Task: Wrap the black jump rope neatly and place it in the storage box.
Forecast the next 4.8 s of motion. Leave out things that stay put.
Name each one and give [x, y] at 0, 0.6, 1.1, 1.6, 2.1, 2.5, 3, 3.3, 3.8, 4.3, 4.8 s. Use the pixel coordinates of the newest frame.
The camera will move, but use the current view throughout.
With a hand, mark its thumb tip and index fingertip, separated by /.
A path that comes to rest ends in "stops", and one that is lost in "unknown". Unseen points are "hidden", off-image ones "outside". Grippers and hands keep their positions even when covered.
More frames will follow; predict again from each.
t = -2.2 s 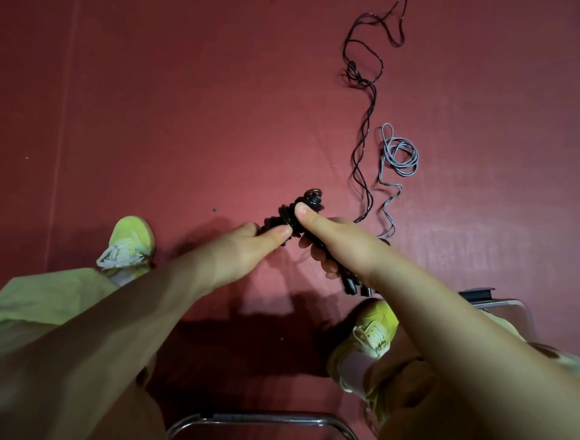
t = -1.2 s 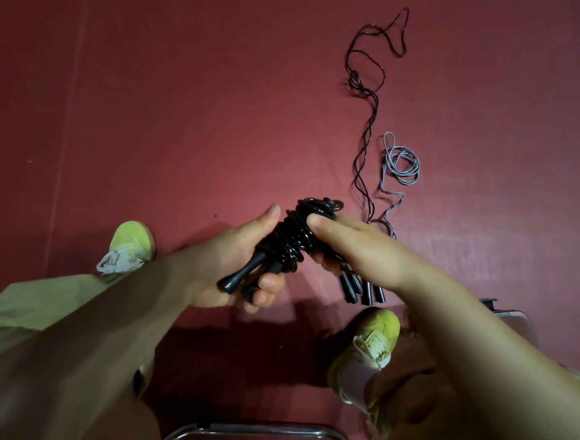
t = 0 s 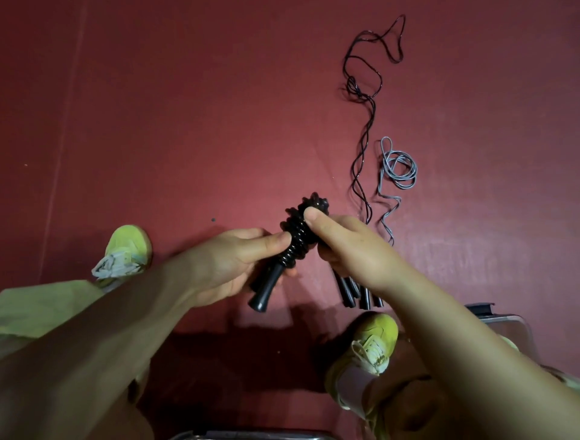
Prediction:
black jump rope with slim flared handles: [294, 239] [281, 230] [283, 252] [272, 242] [263, 239] [259, 241] [273, 248] [274, 247] [263, 248] [260, 254] [273, 264]
left hand: [292, 243]/[298, 251] [292, 256]/[275, 231] [277, 219]/[307, 259] [272, 211]/[296, 260] [258, 204]/[286, 253] [254, 202]/[278, 253] [268, 218]/[301, 262] [271, 223]/[308, 242] [277, 218]/[296, 240] [269, 224]/[279, 215] [276, 238]/[290, 221]
right hand: [302, 207]/[313, 248] [296, 213]/[321, 257] [294, 217]/[308, 246] [304, 228]/[308, 244] [302, 224]/[333, 233] [300, 219]/[286, 204] [312, 202]/[320, 189] [305, 196]/[311, 198] [304, 200]/[313, 206] [272, 228]/[292, 226] [280, 241]/[294, 239]

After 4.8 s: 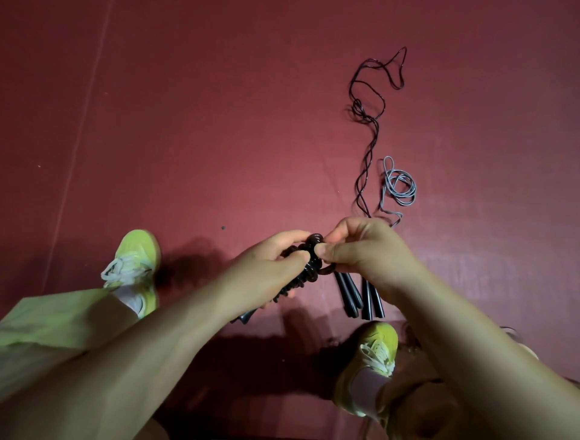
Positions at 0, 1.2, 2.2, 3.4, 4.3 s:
black jump rope with slim flared handles: [306, 269] [302, 264] [303, 269] [305, 261] [314, 256]
left hand: [310, 246]/[325, 231] [299, 260]/[323, 230] [301, 259]/[310, 253] [305, 244]/[310, 242] [309, 248]/[314, 243]
right hand: [311, 249]/[326, 247] [307, 244]/[321, 250] [304, 237]/[313, 254] [315, 232]/[318, 248] [323, 216]/[324, 243]

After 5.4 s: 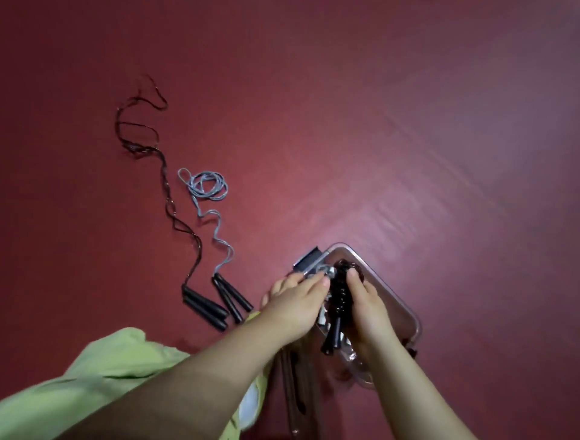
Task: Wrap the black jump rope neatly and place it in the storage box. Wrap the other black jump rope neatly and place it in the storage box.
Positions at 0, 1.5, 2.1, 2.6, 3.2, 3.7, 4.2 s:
black jump rope with slim flared handles: [340, 299] [306, 300] [306, 300] hidden hidden hidden hidden
black jump rope with thick handles: [170, 207] [186, 229] [178, 242] [25, 294] outside outside [12, 369]
left hand: [326, 275]/[323, 266] [136, 302]/[143, 304] [100, 316]/[123, 328] outside outside outside outside
right hand: [342, 266]/[338, 280] [166, 286]/[183, 290] [140, 306]/[143, 307] outside outside outside outside

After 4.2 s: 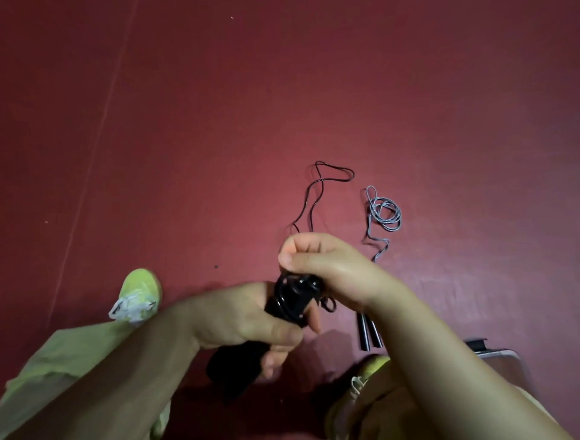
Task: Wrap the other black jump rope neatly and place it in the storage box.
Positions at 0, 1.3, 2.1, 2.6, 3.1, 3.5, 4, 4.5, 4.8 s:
black jump rope with thick handles: [285, 308] [243, 286] [283, 350] [238, 303] [276, 270] [275, 271] [277, 279] [272, 271] [271, 270]
left hand: [303, 339]/[308, 329] [276, 245]/[280, 252] unknown
right hand: [275, 263]/[287, 271] [273, 237]/[289, 274] [273, 291]/[296, 284] [271, 256]/[262, 264] [303, 225]/[296, 244] [299, 231]/[286, 269] [287, 244]/[294, 269] [279, 241]/[276, 266] [280, 246]/[292, 282]

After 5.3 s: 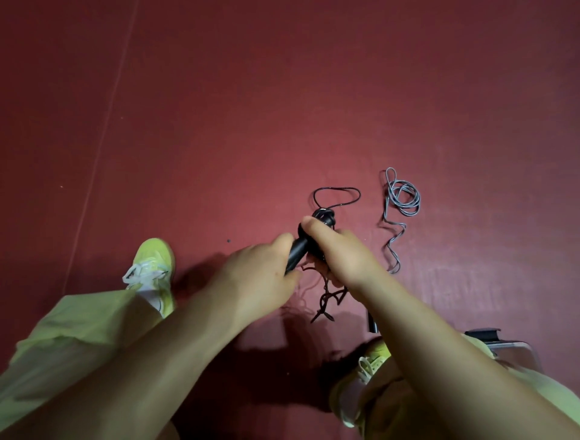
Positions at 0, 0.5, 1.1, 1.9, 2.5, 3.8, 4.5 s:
black jump rope with thick handles: [301, 247] [305, 247] [294, 239] [300, 248] [301, 234] [309, 245] [299, 239]
left hand: [304, 260]/[290, 249] [309, 278]/[312, 286] [307, 261]/[292, 260] [304, 282]/[304, 269] [299, 238]/[296, 261] [315, 253]/[321, 281] [309, 260]/[291, 266]
right hand: [300, 219]/[311, 256] [318, 219]/[298, 234] [314, 217]/[331, 255] [319, 218]/[324, 243] [314, 209]/[303, 241] [321, 212]/[326, 240] [315, 215]/[333, 255]

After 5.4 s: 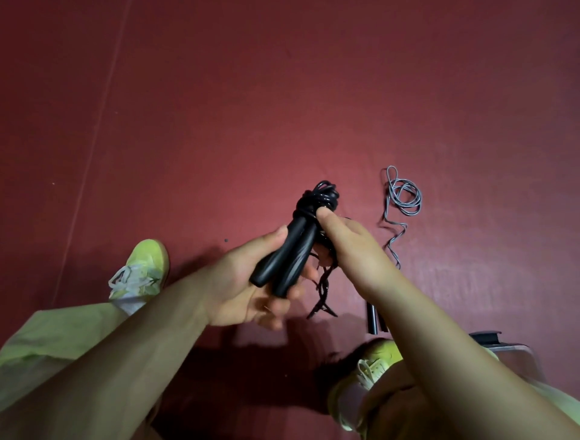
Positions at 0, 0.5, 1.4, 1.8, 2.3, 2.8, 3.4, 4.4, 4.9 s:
black jump rope with thick handles: [300, 239] [297, 244] [302, 235] [299, 237] [296, 231] [302, 243] [307, 234] [304, 234] [323, 236]
left hand: [288, 227]/[315, 279] [290, 233]/[299, 277] [271, 218]/[325, 277] [274, 220]/[301, 276] [277, 226]/[277, 265] [306, 274]/[293, 266] [282, 222]/[311, 282] [304, 251]/[279, 250] [288, 222]/[343, 294]
right hand: [315, 207]/[307, 232] [312, 220]/[328, 261] [322, 198]/[300, 239] [318, 209]/[314, 248] [317, 214]/[303, 260] [310, 220]/[319, 248] [320, 207]/[316, 245] [304, 213]/[312, 251] [337, 239]/[317, 240]

